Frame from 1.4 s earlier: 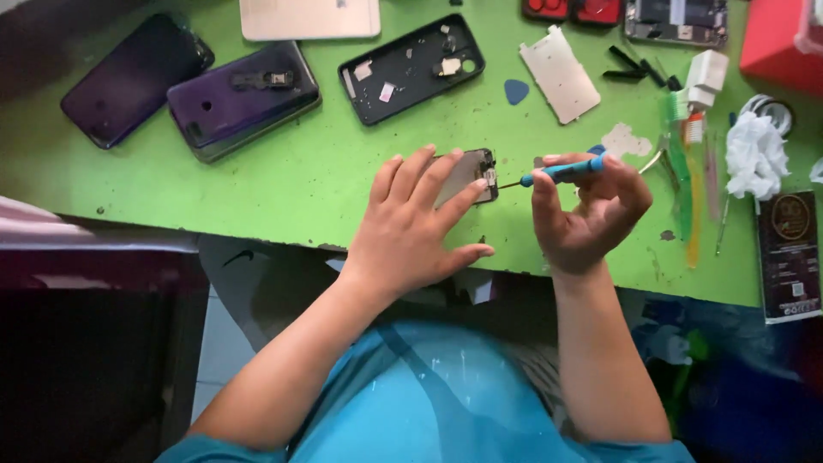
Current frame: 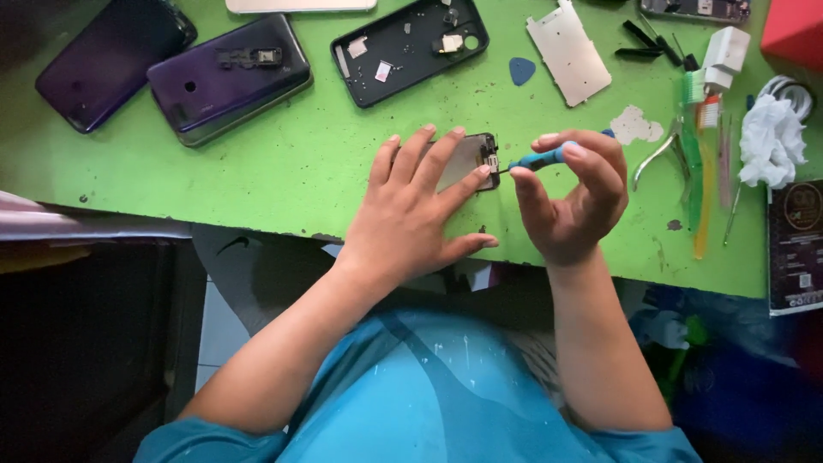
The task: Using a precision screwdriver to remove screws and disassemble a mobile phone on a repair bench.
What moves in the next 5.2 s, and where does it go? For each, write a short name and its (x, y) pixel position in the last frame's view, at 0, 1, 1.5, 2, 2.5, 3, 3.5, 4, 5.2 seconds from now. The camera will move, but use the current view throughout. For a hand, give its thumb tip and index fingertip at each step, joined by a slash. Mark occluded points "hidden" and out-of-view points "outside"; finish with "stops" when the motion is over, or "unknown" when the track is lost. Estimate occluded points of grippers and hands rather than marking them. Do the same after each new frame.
blue precision screwdriver: (539, 159) (541, 160) (545, 162) (548, 163) (548, 157) (549, 159) (551, 159) (562, 157) (565, 152)
left hand: (495, 244)/(487, 166) (495, 243)/(484, 168) (495, 243)/(484, 169) (510, 245)/(492, 229) outside (519, 255)/(528, 245) (480, 177)/(472, 158) (484, 185)/(470, 163) (487, 187)/(472, 167)
right hand: (520, 173)/(565, 155) (547, 166)/(567, 153) (571, 171)/(584, 154) (559, 172)/(587, 158) (553, 163)/(595, 140) (544, 164)/(598, 141) (553, 157)/(598, 141) (571, 155)/(622, 137) (578, 147)/(626, 133)

